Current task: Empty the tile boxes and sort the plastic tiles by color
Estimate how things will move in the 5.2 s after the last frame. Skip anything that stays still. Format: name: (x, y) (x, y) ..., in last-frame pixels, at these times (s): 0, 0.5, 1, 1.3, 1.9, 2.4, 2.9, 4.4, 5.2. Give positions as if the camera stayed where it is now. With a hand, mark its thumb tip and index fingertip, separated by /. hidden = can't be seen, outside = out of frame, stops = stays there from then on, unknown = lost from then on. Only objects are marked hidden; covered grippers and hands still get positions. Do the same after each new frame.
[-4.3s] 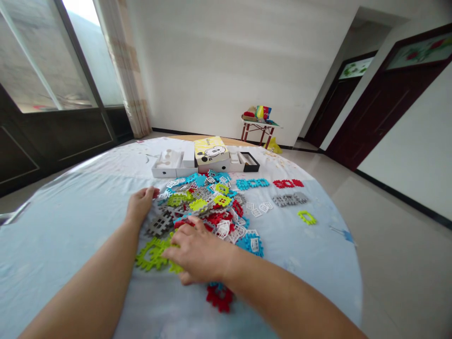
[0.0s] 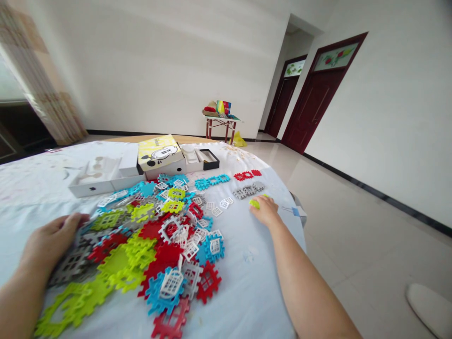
blue square frame tile: hidden hidden hidden hidden (213, 196) (220, 174) (213, 177) (219, 179) (219, 179)
right hand: (252, 207)/(253, 201) (213, 228)/(209, 219) (210, 233)/(201, 222) (208, 232)/(201, 224) (225, 197)/(222, 191) (228, 173)/(228, 171) (215, 180)/(211, 176) (183, 208)/(176, 207) (197, 217)/(193, 213)

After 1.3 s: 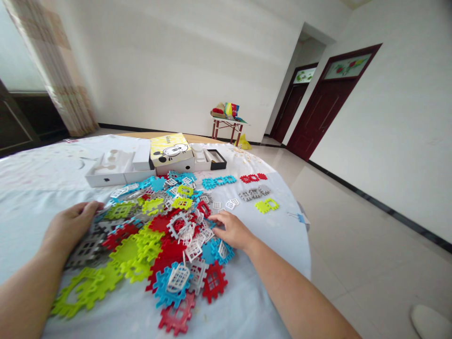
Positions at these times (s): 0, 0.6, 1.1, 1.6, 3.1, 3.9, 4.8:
blue square frame tile: hidden (224, 194) (228, 175) (221, 177) (227, 179) stops
right hand: (214, 231)/(208, 221) (233, 197)/(231, 191) (236, 174)/(235, 172) (222, 180)/(218, 176) (191, 205)/(183, 204) (204, 215)/(200, 210) (210, 212)/(203, 209)

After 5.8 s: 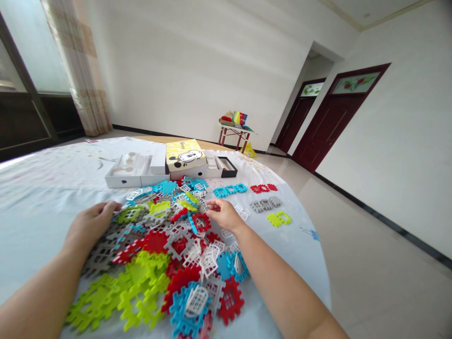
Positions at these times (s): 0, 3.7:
small gray tile: (206, 205) (262, 203)
right hand: (207, 213)/(205, 204) (269, 207)/(265, 203)

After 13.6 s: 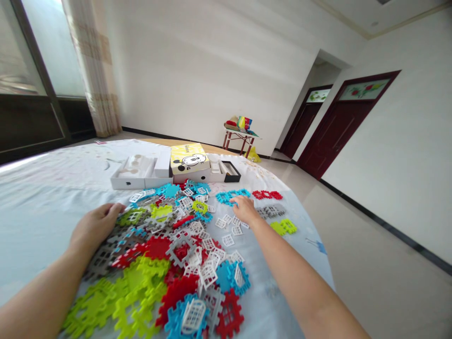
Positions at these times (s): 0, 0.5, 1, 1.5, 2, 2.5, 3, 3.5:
blue square frame tile: (204, 218) (205, 217) (222, 201) (246, 191) stops
right hand: (236, 206)/(229, 202) (215, 224)/(210, 217) (228, 204)/(226, 201) (251, 191)/(250, 191) (245, 196)/(243, 195) (226, 208)/(224, 202) stops

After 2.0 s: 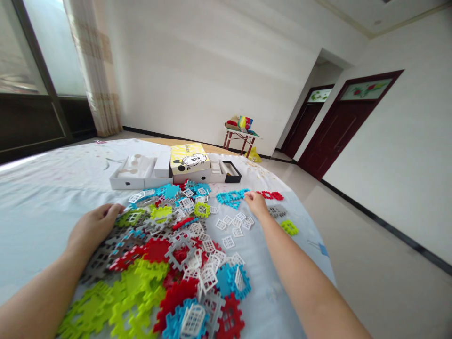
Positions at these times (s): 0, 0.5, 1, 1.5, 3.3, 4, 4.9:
lime green frame tile: (202, 209) (202, 209) (202, 209) (202, 209) (281, 227) (285, 230) (285, 230)
right hand: (246, 197)/(243, 195) (227, 209)/(224, 203) (224, 208)/(222, 201) (224, 207)/(223, 200) (283, 225)/(280, 219) (217, 235)/(214, 229) (240, 213)/(238, 210)

